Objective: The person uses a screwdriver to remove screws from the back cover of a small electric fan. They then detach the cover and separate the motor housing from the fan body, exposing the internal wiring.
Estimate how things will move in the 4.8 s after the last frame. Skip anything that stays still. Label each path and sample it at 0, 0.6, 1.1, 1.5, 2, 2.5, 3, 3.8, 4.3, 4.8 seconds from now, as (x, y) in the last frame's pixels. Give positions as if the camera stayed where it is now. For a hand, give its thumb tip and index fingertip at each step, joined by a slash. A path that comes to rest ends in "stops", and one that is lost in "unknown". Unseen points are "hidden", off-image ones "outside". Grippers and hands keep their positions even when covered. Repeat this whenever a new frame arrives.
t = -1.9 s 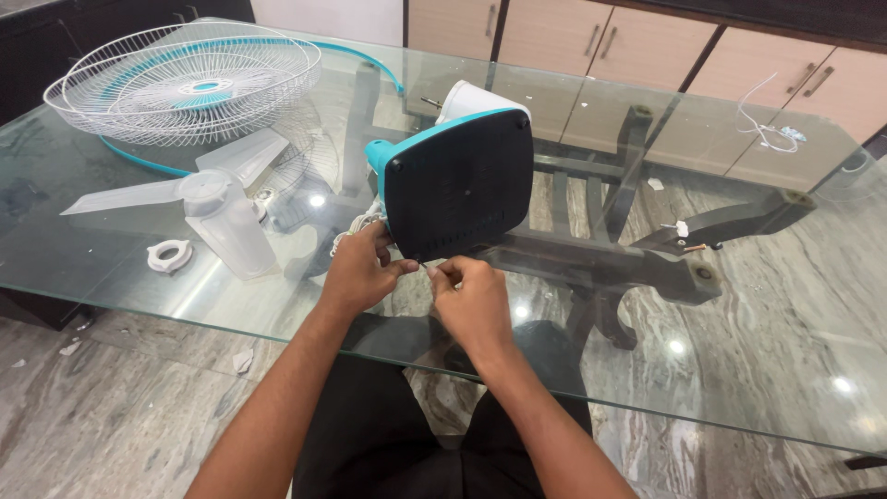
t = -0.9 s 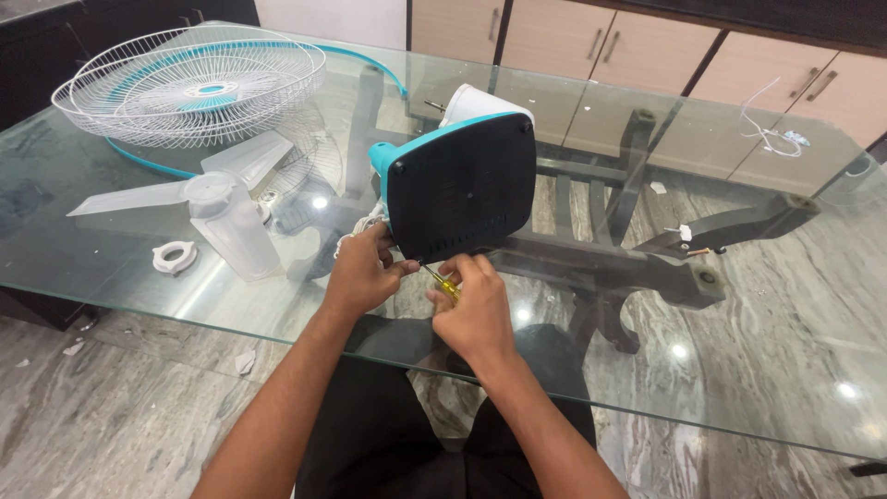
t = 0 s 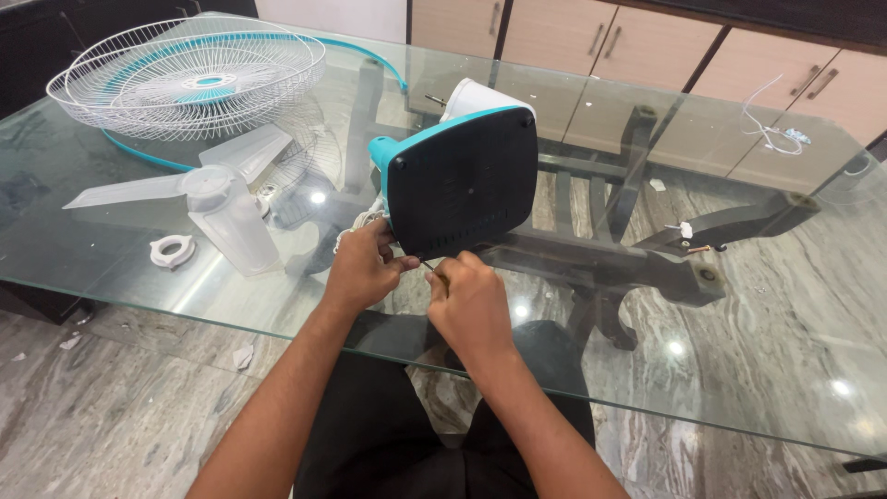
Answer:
right hand: (431, 276)/(438, 279) (432, 285)/(446, 265) (437, 285)/(439, 271) (435, 282)/(433, 271) (435, 274)/(442, 271) (435, 270)/(445, 269) (432, 276)/(444, 274) (433, 277)/(439, 269) (433, 276)/(446, 266) (438, 259)/(443, 263)

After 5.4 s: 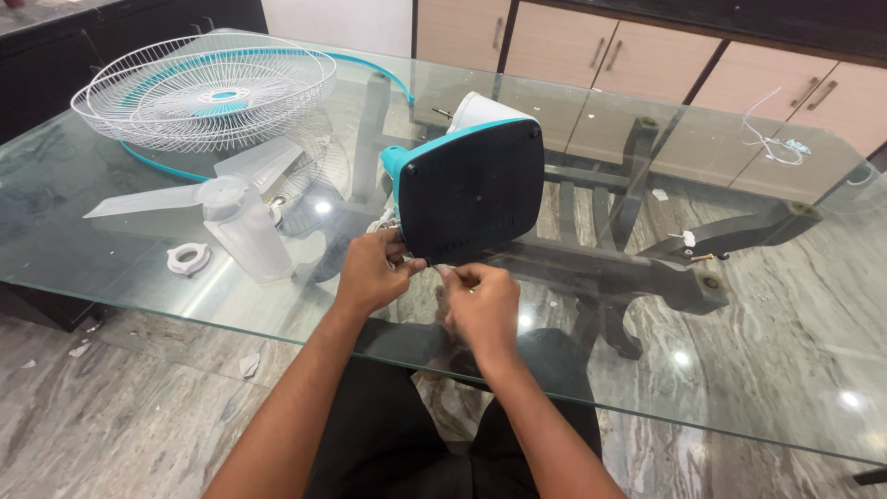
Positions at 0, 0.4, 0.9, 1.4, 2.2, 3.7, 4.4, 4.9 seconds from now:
teal fan body with black base and white motor: (468, 187) (467, 186) (467, 187) (467, 187) (453, 183) (457, 180) (442, 165) (447, 175)
yellow-handled screwdriver: (450, 280) (449, 279) (453, 278) (488, 264) (802, 286) (565, 237) (565, 240) (564, 224)
left hand: (424, 266)/(415, 245) (421, 264)/(414, 242) (422, 265)/(413, 240) (418, 259)/(409, 234) (395, 224)/(379, 227) (536, 212)/(551, 173) (498, 184)/(498, 160) (513, 184)/(503, 163)
right hand: (443, 268)/(449, 273) (434, 279)/(444, 267) (437, 271)/(441, 271) (486, 268)/(485, 275) (786, 281)/(791, 278) (550, 213)/(538, 218) (559, 202)/(542, 206) (539, 216)/(539, 209)

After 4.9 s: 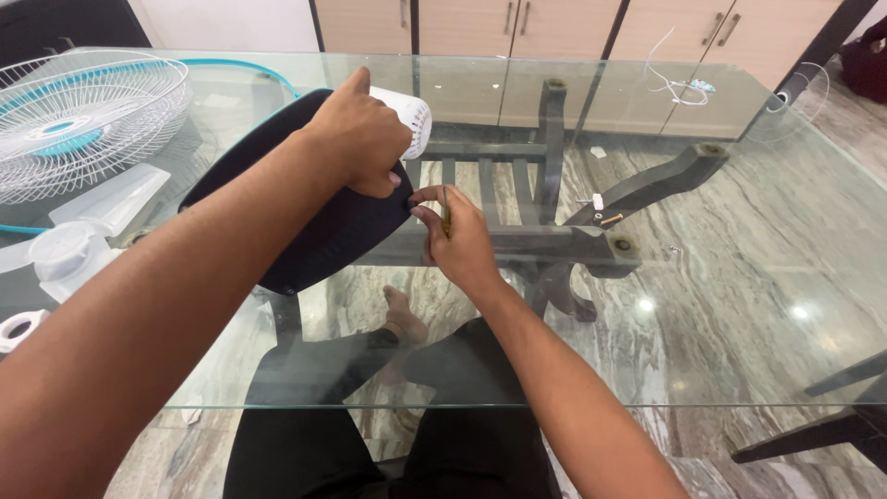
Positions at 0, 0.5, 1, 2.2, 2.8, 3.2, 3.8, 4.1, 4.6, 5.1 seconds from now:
yellow-handled screwdriver: (446, 218) (431, 212) (428, 211) (457, 214) (462, 192) (460, 232) (444, 243) (440, 246) (435, 244) (430, 245)
left hand: (383, 183)/(366, 161) (385, 185)/(370, 163) (387, 191)/(373, 167) (405, 228)/(419, 207) (392, 228)/(403, 211) (396, 235)/(403, 224) stops
right hand: (417, 213)/(416, 206) (418, 213)/(415, 200) (421, 213)/(414, 199) (418, 220)/(429, 199) (466, 206)/(467, 183) (447, 235)/(449, 219) (434, 248)/(433, 235) (431, 247)/(432, 235) (425, 245)/(423, 236) (426, 248)/(422, 240)

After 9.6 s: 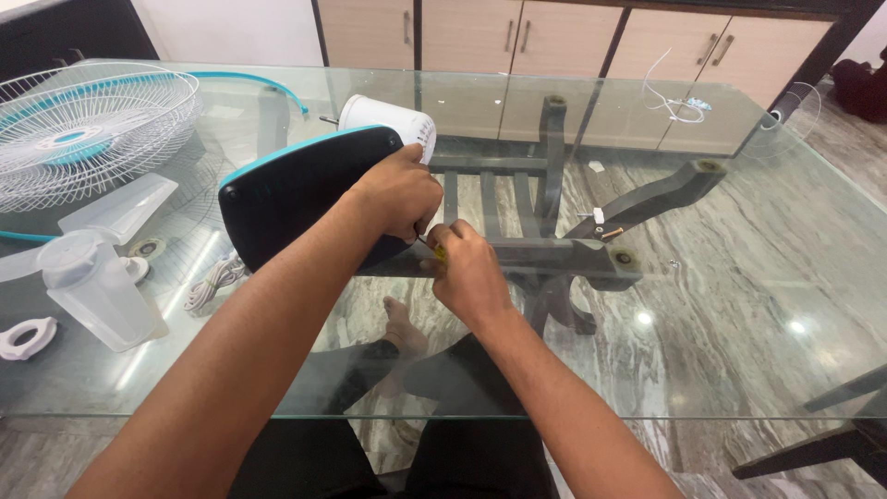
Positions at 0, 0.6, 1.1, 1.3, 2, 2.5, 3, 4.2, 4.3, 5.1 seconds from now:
left hand: (404, 242)/(410, 234) (400, 242)/(410, 235) (401, 234)/(408, 237) (400, 234)/(408, 239) (399, 233)/(408, 236) (400, 230)/(406, 236) (394, 230)/(400, 218) (384, 242)/(398, 213) stops
right hand: (432, 261)/(431, 241) (431, 248)/(430, 247) (432, 254)/(428, 242) (431, 258)/(427, 247) (431, 257)/(426, 248) (429, 241)/(431, 262) (433, 258)/(426, 253) (416, 247)/(423, 243) (415, 250)/(423, 247) (412, 253)/(418, 251)

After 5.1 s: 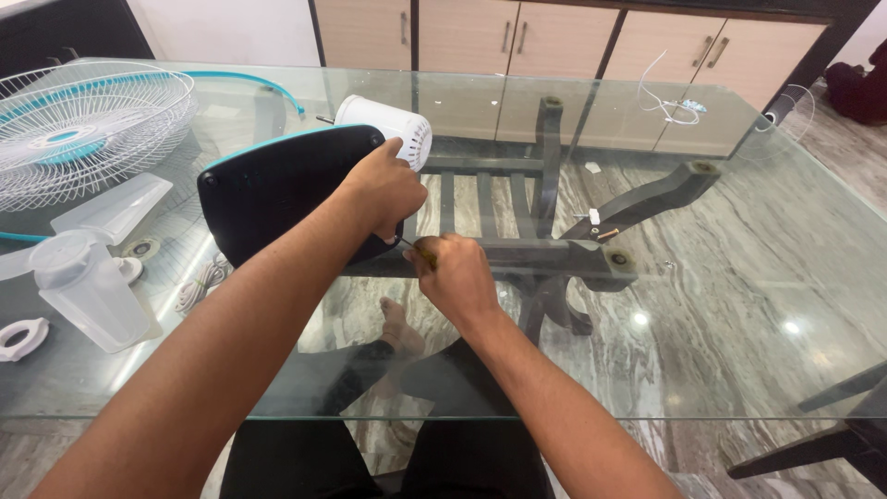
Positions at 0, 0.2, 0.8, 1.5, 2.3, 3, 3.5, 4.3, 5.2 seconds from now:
yellow-handled screwdriver: (424, 255) (422, 256) (414, 250) (415, 246) (410, 247) (431, 251) (412, 241) (421, 250) (425, 223)
left hand: (381, 241)/(391, 212) (382, 240)/(391, 211) (384, 238)/(391, 212) (391, 216)/(393, 213) (394, 220)/(396, 213) (397, 216)/(400, 209) (397, 215)/(401, 206) (411, 204)/(411, 206) (254, 219)/(184, 189)
right hand: (408, 254)/(414, 252) (407, 253)/(415, 257) (417, 254)/(411, 249) (405, 244)/(412, 247) (409, 255)/(414, 255) (416, 259)/(431, 245) (418, 255)/(418, 257) (418, 242)/(416, 259) (397, 243)/(405, 202)

